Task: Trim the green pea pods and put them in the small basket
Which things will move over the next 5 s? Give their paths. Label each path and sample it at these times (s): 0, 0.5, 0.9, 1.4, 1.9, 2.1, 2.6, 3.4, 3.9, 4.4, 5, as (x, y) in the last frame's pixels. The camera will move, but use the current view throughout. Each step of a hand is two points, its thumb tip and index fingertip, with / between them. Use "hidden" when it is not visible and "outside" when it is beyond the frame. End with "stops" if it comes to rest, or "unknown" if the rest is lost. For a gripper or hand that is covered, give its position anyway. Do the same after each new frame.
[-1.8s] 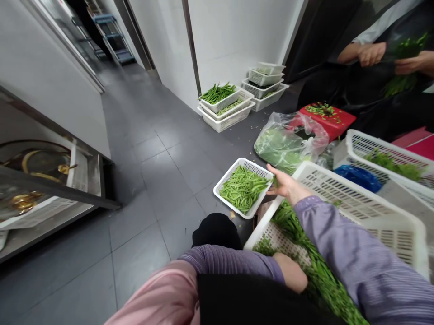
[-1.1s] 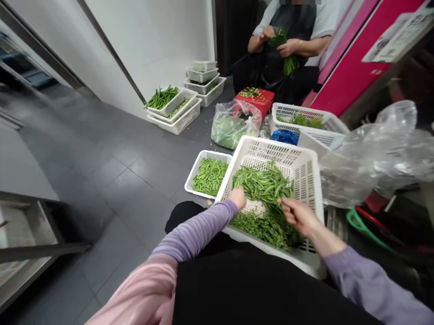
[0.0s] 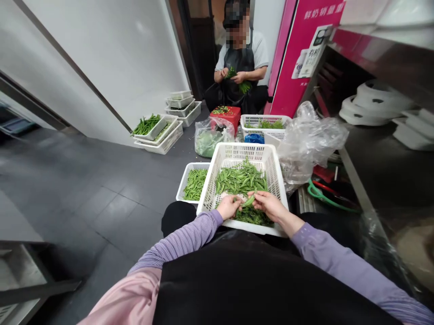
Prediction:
handful of green pea pods: (249, 201) (252, 201) (252, 208) (254, 205) (252, 199) (251, 196) (249, 197) (255, 200) (257, 198) (253, 208) (265, 186)
left hand: (242, 202)/(245, 204) (250, 208)/(247, 206) (251, 216)/(249, 217) (230, 192)/(228, 193) (247, 209)/(244, 211) (252, 196)/(252, 203) (246, 207)/(249, 197) (251, 204)/(249, 206) (235, 191)/(235, 194) (246, 209)/(244, 210) (242, 187)/(240, 185)
right hand: (252, 196)/(249, 196) (251, 195)/(250, 196) (249, 202)/(246, 203) (250, 203)/(247, 204) (249, 208)/(252, 213) (254, 193)/(253, 200) (248, 199)/(245, 198) (254, 190)/(256, 194) (250, 201)/(249, 204) (248, 209)/(250, 215) (259, 183)/(256, 184)

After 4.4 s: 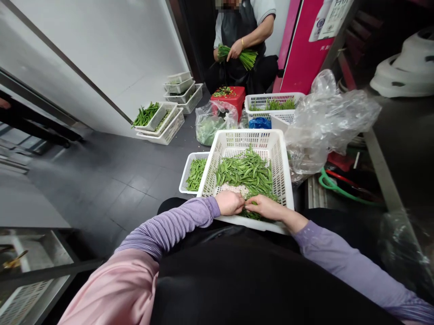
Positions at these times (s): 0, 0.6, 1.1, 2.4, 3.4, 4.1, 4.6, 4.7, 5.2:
handful of green pea pods: (252, 204) (266, 179) (249, 188) hidden (267, 183) (256, 187) (257, 196) (257, 199) (252, 202)
left hand: (244, 205)/(242, 206) (242, 179)/(240, 177) (246, 188)/(241, 189) (244, 198)/(240, 203) (239, 179)/(239, 188) (246, 205)/(248, 204) (227, 185)/(228, 189) (219, 185)/(220, 183) (246, 203)/(239, 205)
right hand: (245, 206)/(248, 212) (258, 177)/(256, 177) (248, 190)/(245, 187) (254, 184)/(251, 177) (257, 174)/(259, 178) (249, 185)/(252, 191) (248, 195)/(249, 200) (248, 195)/(249, 201) (246, 208)/(249, 210)

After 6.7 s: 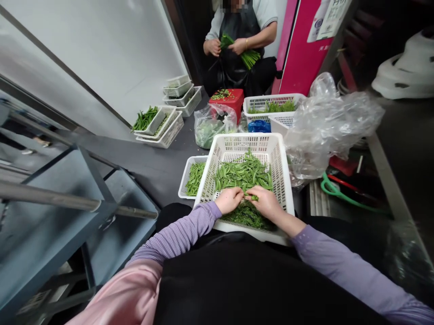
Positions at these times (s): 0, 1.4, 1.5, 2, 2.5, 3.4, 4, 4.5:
handful of green pea pods: (250, 197) (276, 185) (274, 185) (255, 192) (251, 198) (259, 189) (252, 195) (266, 186)
right hand: (247, 197)/(244, 195) (265, 176)/(264, 174) (266, 176)/(265, 175) (245, 191)/(248, 193) (249, 198)/(244, 197) (249, 189)/(250, 186) (245, 198)/(246, 197) (262, 178)/(262, 177)

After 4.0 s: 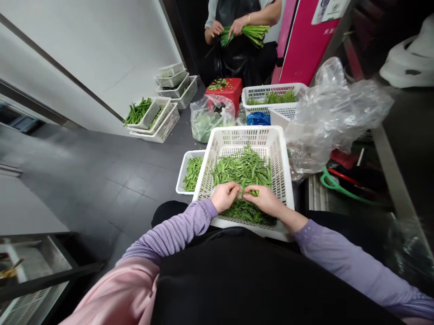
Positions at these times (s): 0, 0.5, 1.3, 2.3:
handful of green pea pods: (252, 192) (267, 183) (250, 197) (258, 197)
left hand: (239, 190)/(240, 194) (231, 191)/(230, 189) (237, 198)/(239, 205) (249, 201)/(245, 202)
right hand: (245, 195)/(245, 194) (263, 175)/(262, 173) (245, 197)/(242, 196) (250, 198)/(251, 194)

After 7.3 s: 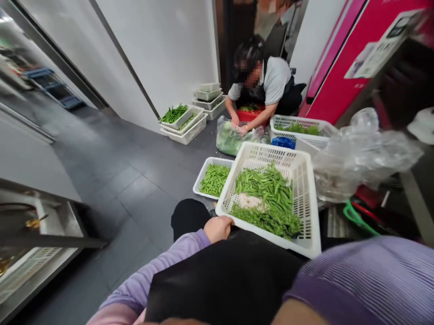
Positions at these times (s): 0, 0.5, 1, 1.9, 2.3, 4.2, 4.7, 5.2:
small bunch of green pea pods: hidden hidden hidden (266, 208) (261, 198) (261, 200) (265, 202) (260, 193)
green pea pod: hidden hidden hidden (274, 215) (274, 202) (272, 201) (280, 202) (283, 200)
left hand: (227, 226)/(233, 226) (243, 194)/(239, 191) (248, 187)/(243, 188) (275, 208)/(271, 207) (267, 205)/(267, 203) (272, 204)/(271, 208) (279, 209)/(274, 209) (265, 195)/(262, 201)

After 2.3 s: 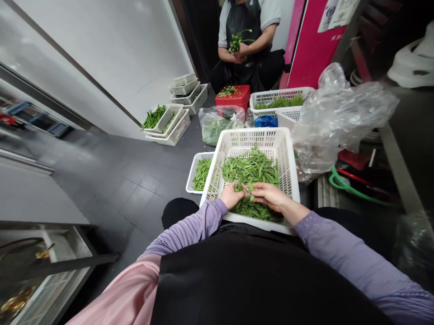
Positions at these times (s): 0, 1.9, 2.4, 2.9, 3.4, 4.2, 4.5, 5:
green pea pod: (251, 190) (248, 190) (256, 188) (258, 186) (257, 191) (264, 183) (253, 190) (288, 171)
left hand: (246, 193)/(246, 191) (249, 192)/(250, 196) (255, 196)/(252, 197) (241, 185)/(240, 191) (246, 190)/(243, 195) (245, 191)/(243, 195) (243, 196)/(244, 195) (242, 194)/(241, 198)
right hand: (249, 192)/(247, 187) (253, 192)/(249, 193) (249, 190)/(250, 190) (252, 187)/(250, 187) (253, 190)/(250, 191) (255, 184)/(254, 182) (254, 191)/(247, 186) (278, 165)/(277, 170)

